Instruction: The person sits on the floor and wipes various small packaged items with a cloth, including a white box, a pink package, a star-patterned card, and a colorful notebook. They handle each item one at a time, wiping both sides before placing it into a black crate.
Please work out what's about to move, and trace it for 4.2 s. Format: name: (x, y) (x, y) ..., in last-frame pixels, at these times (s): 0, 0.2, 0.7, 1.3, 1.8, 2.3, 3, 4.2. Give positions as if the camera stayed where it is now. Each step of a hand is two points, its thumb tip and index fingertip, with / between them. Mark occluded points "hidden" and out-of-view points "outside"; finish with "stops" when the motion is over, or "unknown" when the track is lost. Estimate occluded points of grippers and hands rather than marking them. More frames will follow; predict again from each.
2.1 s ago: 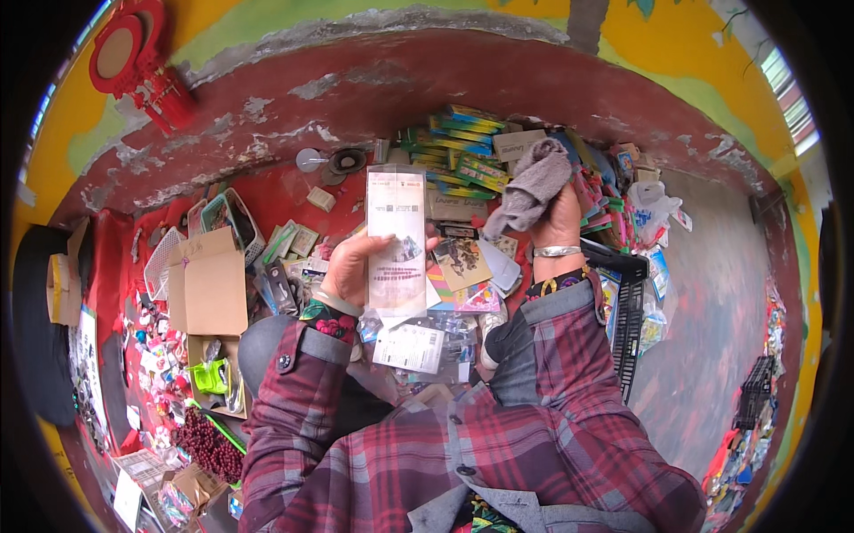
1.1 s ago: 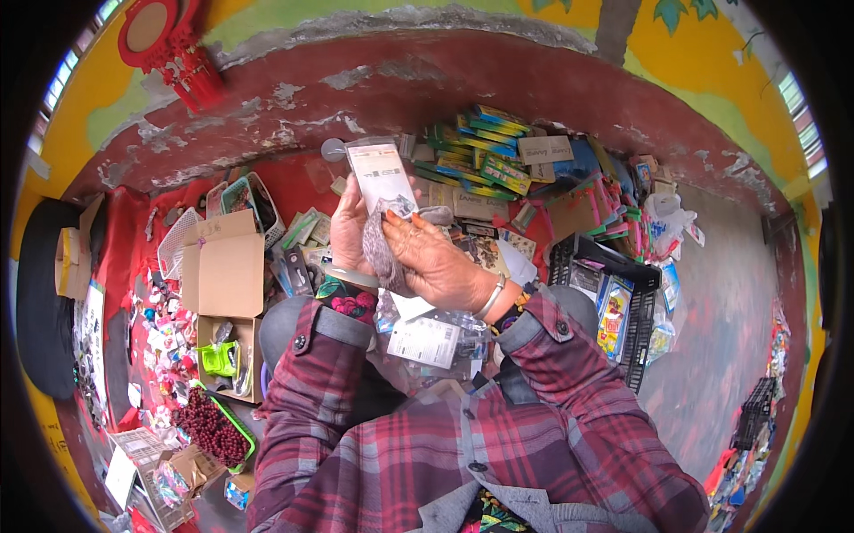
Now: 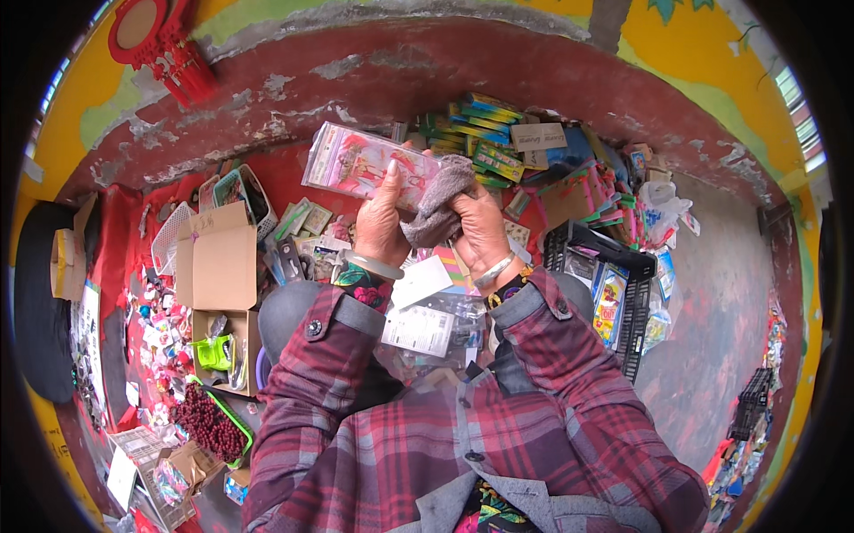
gray cloth: (439, 203) (438, 205) (447, 203) (484, 191) (439, 231) (427, 235) (526, 203) (557, 188)
pink package with white back: (374, 167) (373, 164) (375, 159) (329, 160) (389, 154) (386, 160) (418, 228) (417, 230)
left hand: (391, 163)/(411, 147) (386, 160)/(410, 145) (377, 150)/(402, 136) (319, 147)/(339, 125) (393, 157)/(415, 148) (369, 150)/(379, 140) (420, 205)/(431, 193) (415, 202)/(427, 196)
right hand: (444, 186)/(443, 170) (443, 184)/(443, 169) (457, 182)/(458, 165) (520, 165)/(488, 151) (442, 199)/(430, 197) (428, 211)/(416, 208) (537, 172)/(509, 154) (596, 152)/(573, 149)

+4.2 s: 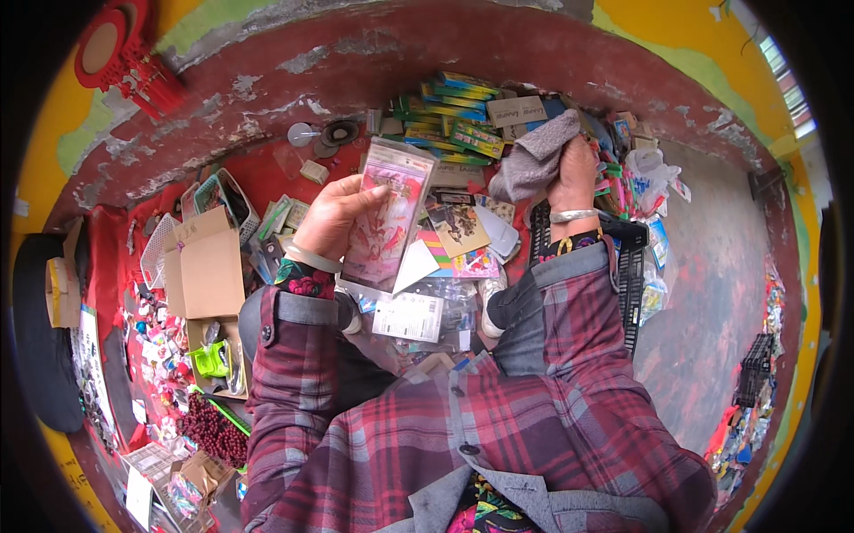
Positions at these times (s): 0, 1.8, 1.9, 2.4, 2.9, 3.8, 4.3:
gray cloth: (534, 160) (425, 229) (414, 218) (408, 226) (404, 239) (441, 253) (442, 212)
pink package with white back: (387, 217) (320, 164) (320, 162) (357, 158) (342, 162) (421, 193) (649, 297)
left hand: (382, 188)/(396, 181) (289, 150)/(288, 139) (279, 152)/(278, 139) (336, 149)/(345, 133) (311, 154)/(316, 140) (421, 195)/(436, 191) (376, 194)/(402, 191)
right hand: (573, 119)/(548, 119) (420, 197)/(409, 199) (428, 184)/(409, 190) (410, 184)/(402, 172) (392, 198)/(383, 195) (470, 224)/(470, 210) (658, 311)/(658, 305)

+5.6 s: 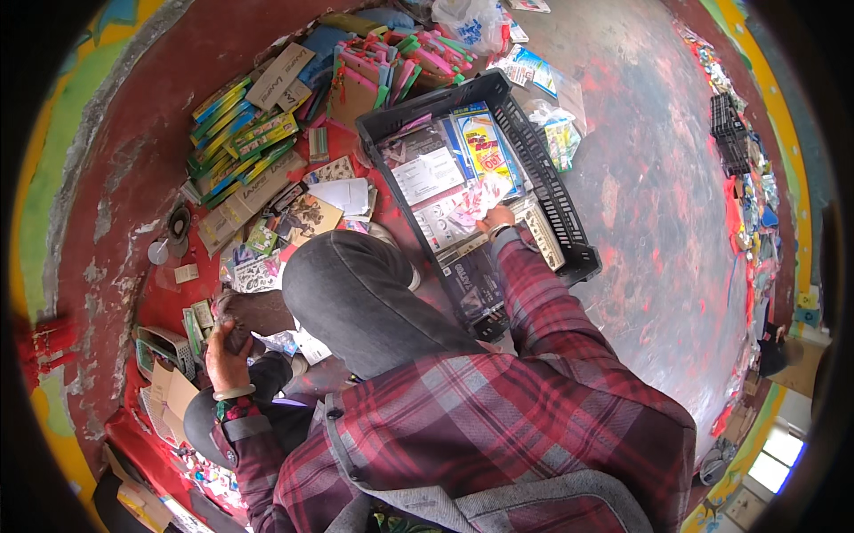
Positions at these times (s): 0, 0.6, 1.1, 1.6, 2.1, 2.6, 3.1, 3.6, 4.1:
gray cloth: (254, 317) (259, 305) (258, 318) (218, 308) (201, 235) (250, 156) (229, 195) (239, 226) (235, 257)
pink package with white back: (476, 201) (461, 169) (416, 141) stops
white star-patterned card: (299, 290) (299, 290) (299, 290) (299, 290) (299, 290) (299, 290) (301, 284) (219, 262) (157, 282)
left hand: (212, 333)/(222, 323) (222, 319)/(231, 312) (245, 339)/(243, 331) (193, 328)/(192, 302) (135, 322)/(138, 280) (291, 317)/(290, 322) (301, 301)/(304, 310) (222, 281)/(220, 271) (184, 327)/(176, 316)
right hand: (482, 218)/(484, 215) (458, 184)/(461, 181) (427, 177)/(440, 171) (262, 173)/(256, 163) (179, 186)/(171, 183) (248, 96)/(242, 100) (213, 149)/(209, 155) (202, 186)/(211, 199) (185, 222)/(189, 233)

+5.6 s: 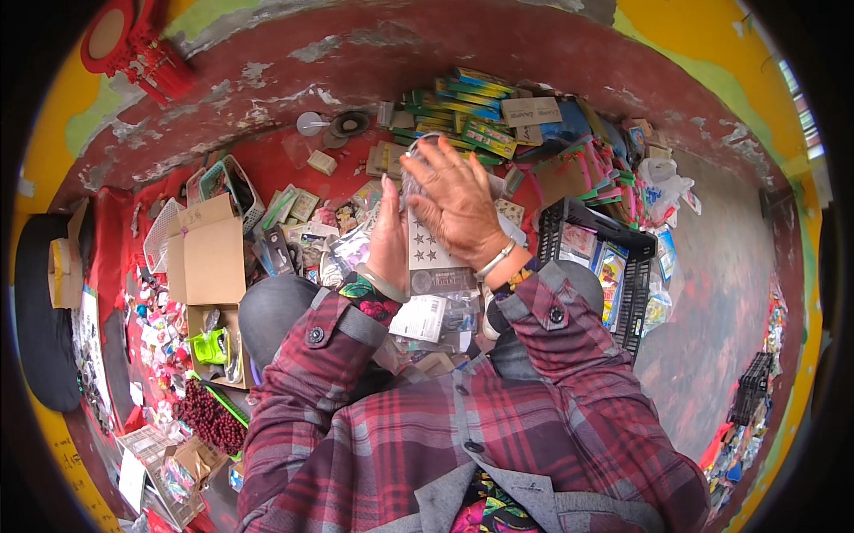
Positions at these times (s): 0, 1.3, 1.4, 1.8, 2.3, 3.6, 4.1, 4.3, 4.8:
gray cloth: (419, 167) (473, 188) (479, 180) (462, 184) (475, 185) (547, 148) (416, 184) (392, 206) (388, 223)
white star-patterned card: (434, 233) (423, 205) (415, 198) (432, 208) (451, 216) (419, 226) (418, 218) (402, 191) (382, 172)
left hand: (386, 180)/(441, 176) (392, 195)/(418, 179) (380, 188)/(406, 170) (409, 196)/(426, 184) (441, 211)/(452, 198) (408, 215)/(418, 214) (389, 193)/(418, 184) (349, 180)/(397, 172) (360, 180)/(383, 167)
right hand: (408, 201)/(411, 159) (469, 151)/(467, 146) (504, 143)/(478, 146) (472, 157)/(461, 143) (483, 155)/(483, 151) (569, 124)/(559, 119) (413, 183)/(416, 153) (388, 216)/(385, 183) (387, 236)/(373, 198)

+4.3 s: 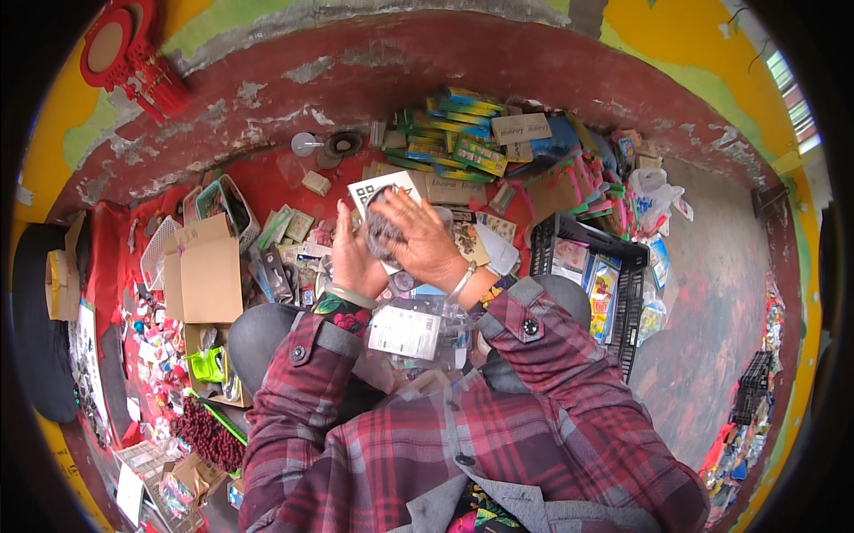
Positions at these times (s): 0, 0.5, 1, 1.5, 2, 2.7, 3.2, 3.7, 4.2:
gray cloth: (384, 229) (380, 247) (444, 201) (390, 207) (414, 216) (376, 248) (407, 251) (383, 248) (388, 244)
white star-patterned card: (392, 217) (373, 201) (334, 194) (351, 202) (322, 187) (338, 222) (332, 220) (397, 240) (403, 243)
left hand: (342, 204)/(388, 195) (352, 204)/(374, 192) (326, 204)/(336, 176) (343, 200)/(368, 177) (312, 197)/(327, 172) (281, 209)/(345, 181) (285, 193)/(330, 161) (334, 203)/(395, 179) (354, 219)/(394, 196)
right hand: (380, 239)/(377, 206) (379, 259)/(365, 223) (448, 179)/(456, 159) (391, 228)/(386, 191) (444, 179)/(402, 185) (398, 265)/(379, 255) (404, 264)/(393, 219) (382, 256)/(378, 203) (364, 274)/(352, 223)

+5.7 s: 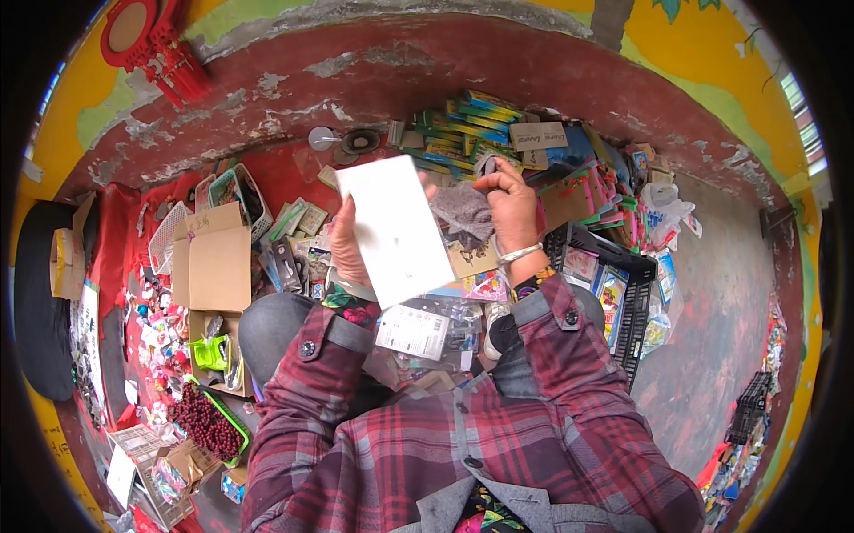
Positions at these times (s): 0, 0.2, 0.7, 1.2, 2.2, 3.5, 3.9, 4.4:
gray cloth: (463, 209) (476, 258) (463, 284) (441, 275) (405, 295) (517, 191) (525, 189) (512, 233)
white star-patterned card: (395, 229) (348, 213) (467, 176) (645, 232) (556, 330) hidden hidden hidden
colorful striped notebook: (474, 285) (474, 285) (474, 285) (474, 285) (474, 285) (474, 285) (474, 285) (478, 227)
left hand: (343, 193)/(402, 169) (298, 188)/(347, 156) (398, 218)/(416, 208) (432, 278)/(430, 268) (395, 285)/(402, 281) (412, 285)/(411, 287) (414, 290)/(416, 292) (391, 230)/(399, 228)
right hand: (496, 190)/(481, 185) (457, 212)/(453, 207) (484, 227)/(481, 242) (660, 282)/(650, 289) (582, 341)/(585, 330) (566, 159)/(534, 154) (574, 159)/(542, 153) (515, 189)/(507, 174)

